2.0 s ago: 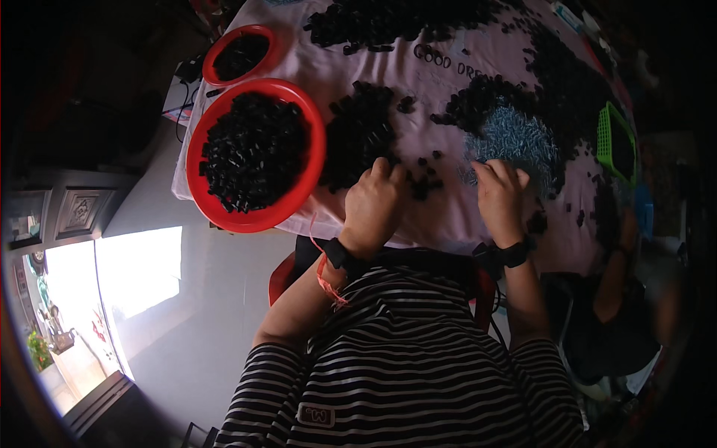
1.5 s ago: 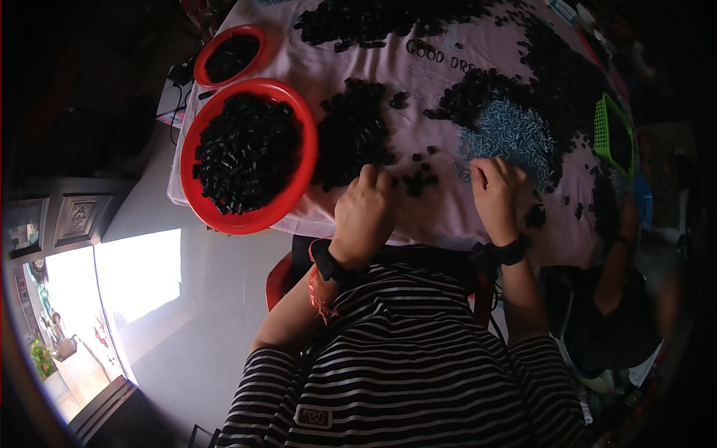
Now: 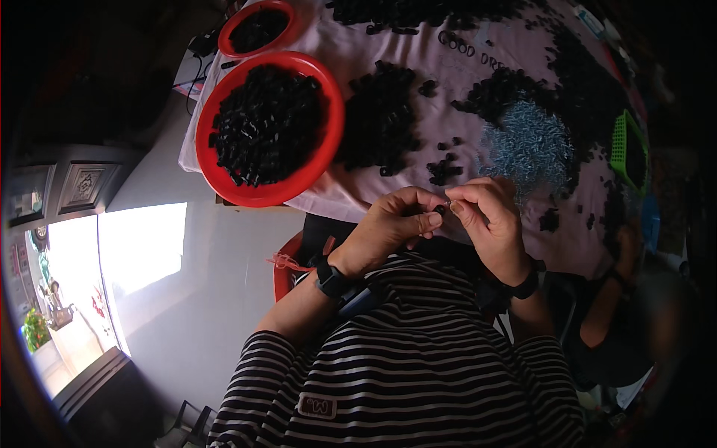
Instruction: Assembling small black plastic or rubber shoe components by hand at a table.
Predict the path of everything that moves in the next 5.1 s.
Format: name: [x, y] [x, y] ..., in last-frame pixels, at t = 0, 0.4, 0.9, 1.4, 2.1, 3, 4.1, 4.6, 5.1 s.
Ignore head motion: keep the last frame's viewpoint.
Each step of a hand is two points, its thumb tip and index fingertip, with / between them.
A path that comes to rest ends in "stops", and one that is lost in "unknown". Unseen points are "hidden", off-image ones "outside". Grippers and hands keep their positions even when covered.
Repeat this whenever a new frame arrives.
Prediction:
black plastic housing: [439, 209] [439, 210] [438, 210] [432, 219] [434, 215] [432, 233] [436, 235] stops
small black plastic insert: hidden hidden hidden hidden [455, 201] [438, 233] [438, 231] hidden hidden
left hand: [439, 216]/[442, 205] [438, 218]/[440, 207] [439, 220]/[439, 209] [433, 228]/[432, 216] [431, 224]/[437, 213] [435, 244]/[432, 229] [429, 237]/[432, 232] [430, 237]/[434, 236] [434, 245]/[433, 258]
right hand: [453, 204]/[453, 195] [451, 208]/[452, 201] [447, 210]/[446, 200] [431, 173]/[434, 169] [459, 202]/[453, 186] [448, 230]/[440, 220] [440, 248]/[439, 223] [438, 249]/[442, 229] [433, 257]/[442, 253]

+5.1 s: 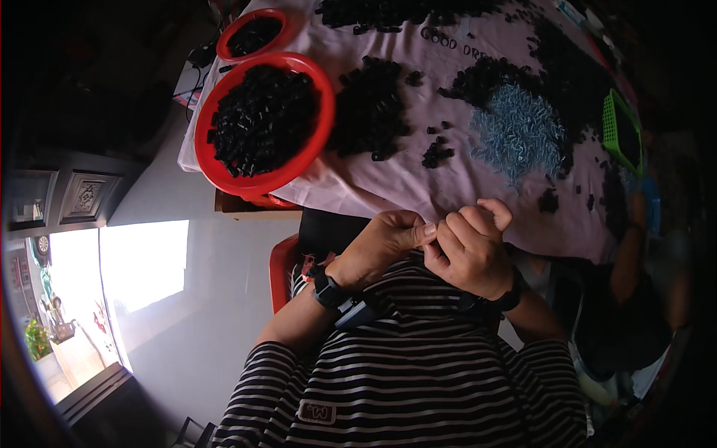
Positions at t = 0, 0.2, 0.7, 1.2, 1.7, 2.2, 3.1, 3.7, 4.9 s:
black plastic housing: [435, 217] [435, 215] [419, 204] [414, 208] [403, 197] hidden hidden hidden hidden
black plastic housing: hidden hidden hidden hidden hidden hidden [429, 193] [444, 209] [441, 208]
small metal spring: hidden hidden hidden hidden hidden hidden [481, 186] [453, 205] hidden
left hand: [432, 224]/[432, 240] [431, 218]/[434, 229] [413, 204]/[426, 199] [403, 199]/[422, 212] [392, 184]/[410, 193] [347, 124]/[342, 98] [432, 197]/[432, 189] [440, 212]/[448, 203] [437, 211]/[442, 206]
right hand: [432, 240]/[440, 233] [442, 218]/[447, 198] [482, 173]/[482, 165] [495, 166]/[495, 161] [478, 176]/[484, 175] [480, 175]/[484, 173] [482, 187]/[482, 178] [460, 206]/[460, 198] [449, 207]/[444, 195]

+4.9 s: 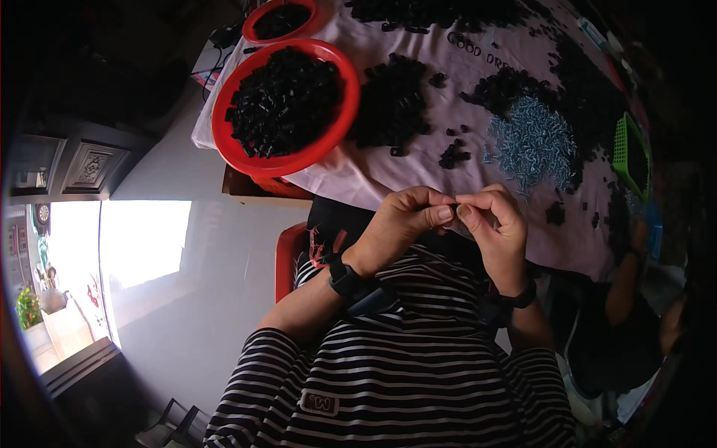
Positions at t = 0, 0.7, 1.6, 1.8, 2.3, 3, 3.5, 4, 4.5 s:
black plastic housing: [454, 208] [449, 204] [454, 206] [455, 207] [454, 208] [456, 207] [453, 216] [451, 228] [484, 172]
small black plastic insert: hidden hidden [467, 202] [462, 202] [459, 204] [458, 204] [466, 191] [475, 177] [484, 160]
left hand: [450, 210]/[455, 207] [445, 205]/[451, 201] [449, 210]/[453, 203] [451, 212]/[453, 207] [448, 212]/[451, 209] [446, 210]/[453, 208] [448, 213]/[450, 215] [449, 219]/[446, 234] [482, 160]/[483, 174]
right hand: [462, 207]/[458, 195] [476, 166]/[474, 153] [471, 205]/[471, 188] [467, 204]/[465, 191] [466, 208]/[459, 193] [453, 226]/[457, 192] [449, 230]/[455, 199] [448, 231]/[456, 212] [480, 180]/[501, 174]

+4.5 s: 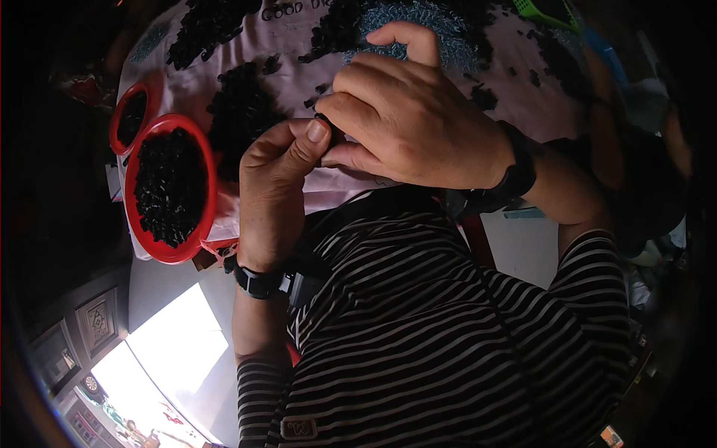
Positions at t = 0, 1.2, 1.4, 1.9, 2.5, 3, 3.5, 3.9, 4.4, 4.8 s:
black plastic housing: [330, 131] [276, 129] [296, 177] hidden hidden hidden hidden hidden hidden hidden
small metal spring: hidden hidden hidden hidden hidden hidden [382, 90] [339, 125] [333, 128] [337, 132]
left hand: [315, 125]/[337, 131] [263, 120]/[279, 111] [284, 166]/[300, 158] [343, 187]/[348, 194] [346, 193]/[344, 192] [280, 171]/[277, 160] [322, 157]/[332, 155] [316, 145]/[337, 130] [316, 146]/[328, 132] [333, 145]/[335, 137]
right hand: [335, 141]/[348, 120] [381, 82]/[386, 71] [392, 103]/[394, 99] [401, 96]/[396, 89] [389, 118]/[388, 112] [395, 110]/[391, 102] [386, 92]/[377, 84] [352, 121]/[339, 112] [347, 126]/[330, 116] [349, 130]/[333, 122]

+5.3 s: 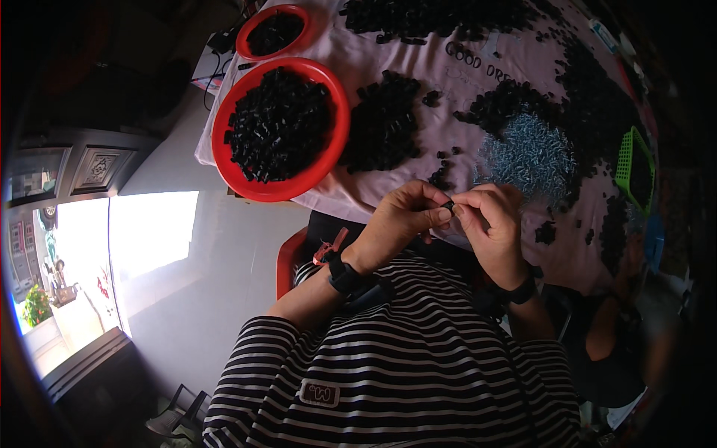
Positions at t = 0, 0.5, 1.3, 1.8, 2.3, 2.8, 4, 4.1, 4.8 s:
black plastic housing: [447, 206] [441, 219] [448, 206] [450, 206] [448, 206] [454, 208] hidden hidden [425, 213]
small black plastic insert: hidden hidden [469, 191] [458, 201] [454, 202] [455, 205] hidden hidden hidden
left hand: [446, 211]/[445, 202] [438, 225]/[441, 214] [442, 213]/[446, 205] [448, 214]/[447, 203] [449, 216]/[448, 206] [449, 209]/[451, 207] [437, 215]/[440, 221] [435, 211]/[441, 214] [415, 189]/[439, 216]
right hand: [459, 206]/[457, 197] [453, 189]/[452, 181] [469, 199]/[473, 182] [464, 204]/[459, 189] [461, 207]/[458, 190] [450, 222]/[456, 195] [487, 190]/[488, 186] [483, 192]/[484, 189] [477, 192]/[482, 190]

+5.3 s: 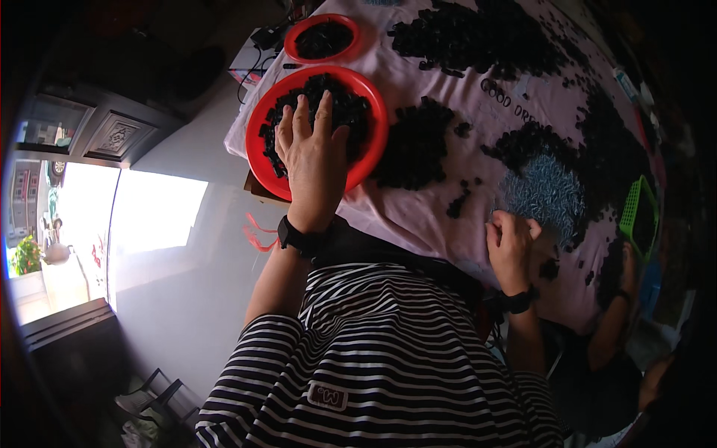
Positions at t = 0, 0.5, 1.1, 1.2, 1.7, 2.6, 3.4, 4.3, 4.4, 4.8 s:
black plastic housing: hidden hidden [459, 223] [460, 226] [456, 231] [464, 230] [461, 240] [463, 232] stops
left hand: [343, 127]/[338, 107] [424, 162]/[417, 156] [459, 233]/[467, 223] [459, 237]/[466, 224] [457, 234]/[463, 229] [460, 234]/[462, 227] [455, 242]/[459, 236] [460, 239]/[461, 231] [461, 239]/[461, 231] [457, 234]/[460, 232]
right hand: [491, 225]/[494, 217] [487, 228]/[487, 219] [487, 229]/[486, 220] [484, 230]/[484, 220] [482, 232]/[484, 222] [474, 237]/[472, 225] [482, 191]/[477, 180] [476, 228]/[474, 219] [475, 229]/[473, 219] [469, 239]/[469, 215]

